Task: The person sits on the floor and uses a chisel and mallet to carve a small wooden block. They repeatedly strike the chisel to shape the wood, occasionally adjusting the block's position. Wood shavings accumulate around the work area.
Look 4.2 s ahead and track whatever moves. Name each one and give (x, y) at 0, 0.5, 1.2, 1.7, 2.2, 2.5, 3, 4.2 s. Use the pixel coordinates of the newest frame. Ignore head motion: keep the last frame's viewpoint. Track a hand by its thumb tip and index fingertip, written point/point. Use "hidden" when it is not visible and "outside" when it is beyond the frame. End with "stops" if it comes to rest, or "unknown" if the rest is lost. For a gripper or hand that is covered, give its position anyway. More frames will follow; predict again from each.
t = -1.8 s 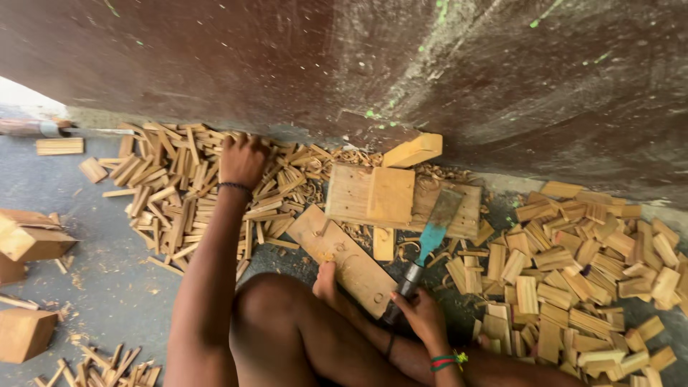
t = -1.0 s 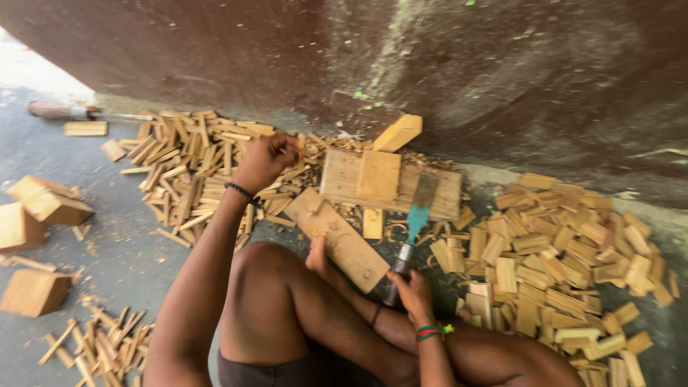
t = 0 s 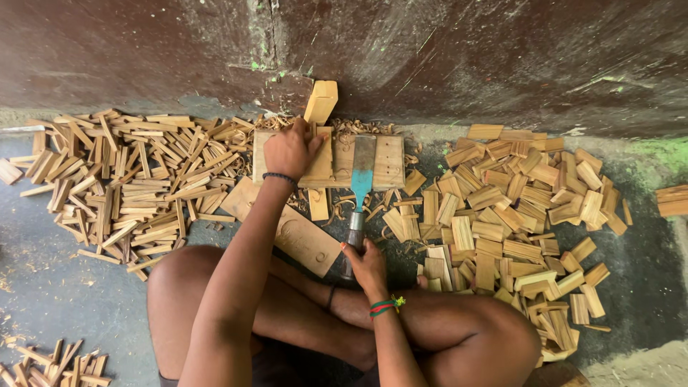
wide chisel with teal blade: (358, 209) (366, 202) (375, 216) (342, 226) stops
left hand: (325, 136)/(304, 130) (318, 174)/(309, 135) (329, 172)/(301, 120) (379, 219)/(365, 210) (378, 212)/(364, 209) (377, 212)/(362, 210) (380, 215)/(362, 211) (377, 203)/(361, 206)
right hand: (343, 245)/(352, 247) (360, 245)/(360, 242) (366, 259)/(388, 232) (356, 271)/(363, 245) (355, 271)/(361, 245) (354, 271)/(360, 246) (356, 273)/(361, 247) (346, 273)/(359, 247)

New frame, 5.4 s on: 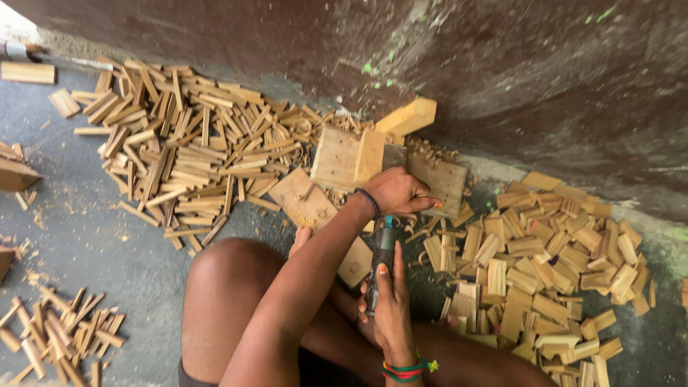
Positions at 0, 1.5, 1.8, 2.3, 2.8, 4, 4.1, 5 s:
wide chisel with teal blade: (388, 223) (429, 240) (398, 241) (398, 244) (398, 244) (397, 247) (397, 248) (391, 241)
left hand: (436, 205)/(412, 203) (383, 170)/(381, 151) (378, 167)/(373, 153) (382, 161)/(383, 142) (384, 162)/(387, 146) (442, 246)/(429, 235) (441, 245)/(426, 232) (433, 225)/(410, 222)
right hand: (383, 265)/(396, 243) (424, 281)/(434, 261) (396, 281)/(408, 258) (394, 283)/(408, 261) (394, 285)/(408, 262) (403, 295)/(409, 269) (402, 295)/(409, 269) (387, 289)/(401, 262)

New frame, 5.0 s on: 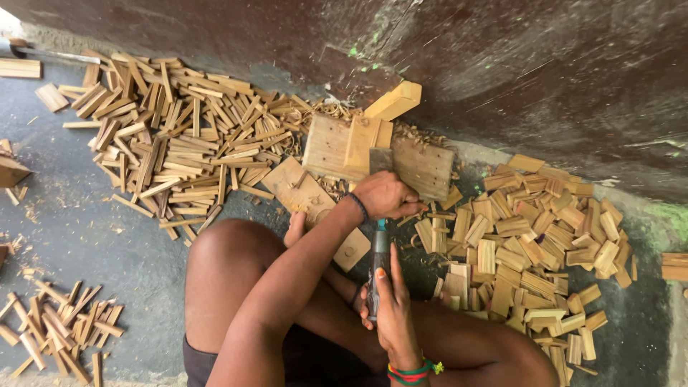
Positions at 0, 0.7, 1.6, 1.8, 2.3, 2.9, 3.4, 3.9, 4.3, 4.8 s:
wide chisel with teal blade: (382, 226) (376, 208) (408, 210) (410, 227) (396, 231) (388, 228) (389, 228) (390, 224) (390, 210) (385, 207)
left hand: (422, 208)/(400, 207) (417, 193)/(407, 192) (455, 208)/(443, 199) (458, 224)/(437, 222) (436, 226)/(418, 221) (429, 218)/(409, 213) (432, 220)/(413, 214) (429, 208)/(413, 209) (431, 192)/(420, 192) (425, 192)/(403, 191)
right hand: (379, 271)/(393, 246) (369, 243)/(382, 221) (410, 252)/(414, 227) (414, 271)/(419, 245) (403, 275)/(409, 249) (395, 270)/(401, 245) (398, 271)/(403, 246) (397, 268)/(403, 244) (393, 252)/(401, 228) (385, 247)/(395, 225)

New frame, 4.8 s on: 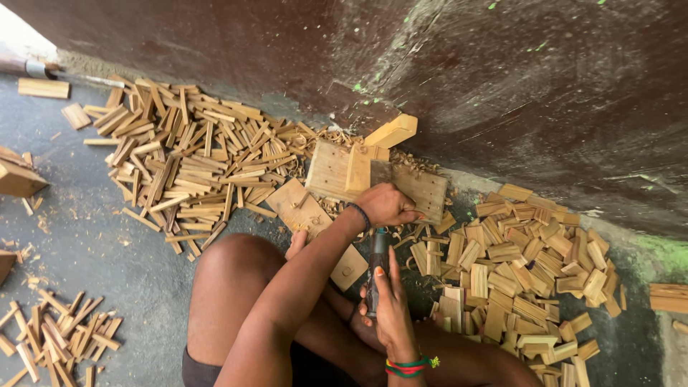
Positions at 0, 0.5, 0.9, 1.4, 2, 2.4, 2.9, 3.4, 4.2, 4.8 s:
wide chisel with teal blade: (381, 230) (372, 213) (374, 213) (430, 236) (390, 251) (401, 254) (392, 250) (382, 247) (376, 234) (376, 217)
thin wooden stick: (376, 154) (372, 153) (368, 153) (364, 152) (372, 157) (366, 155) (361, 156) (373, 157) stops
left hand: (419, 217)/(398, 215) (411, 205)/(400, 203) (403, 197)/(392, 193) (373, 193)/(375, 160) (370, 186)/(364, 162) (366, 175)/(361, 162) (364, 172)/(359, 158) (425, 247)/(419, 222) (412, 223)/(391, 215) (412, 208)/(401, 200)
right hand: (380, 268)/(390, 248) (367, 249)/(378, 230) (374, 247)/(379, 227) (428, 276)/(432, 254) (390, 291)/(399, 271) (399, 297)/(411, 275) (389, 292)/(402, 269) (384, 291)/(393, 267) (371, 272)/(384, 251) (374, 253)/(383, 232)

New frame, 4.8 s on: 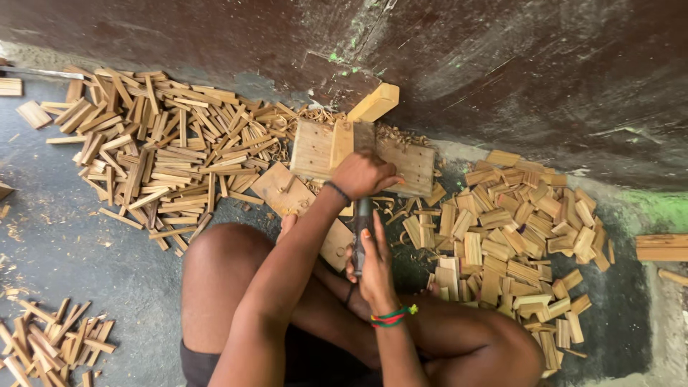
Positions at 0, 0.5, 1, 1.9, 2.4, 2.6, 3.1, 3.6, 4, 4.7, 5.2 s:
wide chisel with teal blade: (364, 196) (411, 220) (389, 222) (378, 223) (383, 224) (387, 228) (377, 226) (378, 223) (374, 222) (367, 216) (368, 200)
left hand: (400, 183)/(388, 176) (356, 161)/(349, 133) (354, 158)/(348, 140) (355, 150)/(356, 140) (365, 161)/(350, 120) (399, 181)/(385, 145) (411, 210)/(401, 204) (408, 205)/(396, 200) (402, 203)/(389, 199) (395, 198)/(382, 193) (399, 184)/(382, 178)
right hand: (365, 232)/(373, 210) (408, 253)/(414, 237) (390, 257)/(398, 237) (379, 261)/(388, 239) (385, 264)/(394, 242) (392, 269)/(399, 246) (387, 269)/(389, 244) (388, 264)/(390, 240) (381, 264)/(385, 240) (369, 256)/(378, 235) (368, 236)/(378, 216)

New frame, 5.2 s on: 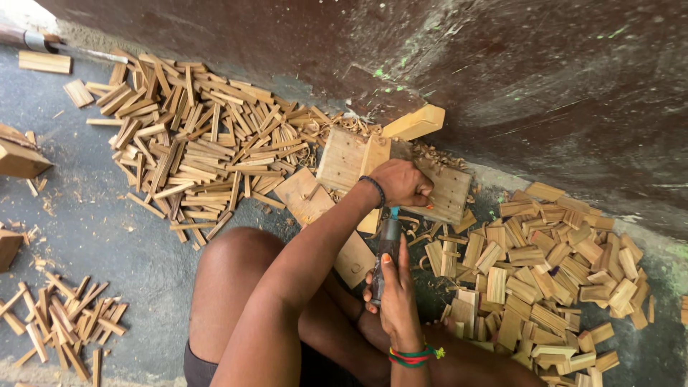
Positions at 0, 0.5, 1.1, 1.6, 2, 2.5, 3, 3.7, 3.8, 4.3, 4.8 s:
wide chisel with teal blade: (393, 216) (397, 202) (429, 247) (416, 235) (417, 224) (418, 222) (419, 221) (422, 222) (422, 225) (421, 233) (419, 236)
thin wooden stick: hidden hidden (385, 143) (414, 151) (381, 159) (386, 158) (89, 250) hidden hidden hidden hidden
left hand: (428, 204)/(411, 195) (410, 196)/(406, 186) (399, 170)/(386, 142) (395, 151)/(391, 144) (370, 163)/(374, 156) (368, 168)/(370, 162) (98, 258)/(99, 262) (190, 190)/(177, 189) (203, 166)/(192, 161) (250, 126)/(235, 128) (244, 115)/(235, 111)
right hand: (388, 256)/(401, 234) (397, 241)/(402, 219) (420, 282)/(430, 263) (403, 267)/(419, 252) (403, 254)/(417, 239) (402, 251)/(421, 237) (398, 249)/(418, 235) (398, 250)/(410, 241) (398, 253)/(410, 244) (397, 260)/(406, 256) (394, 265)/(401, 265)

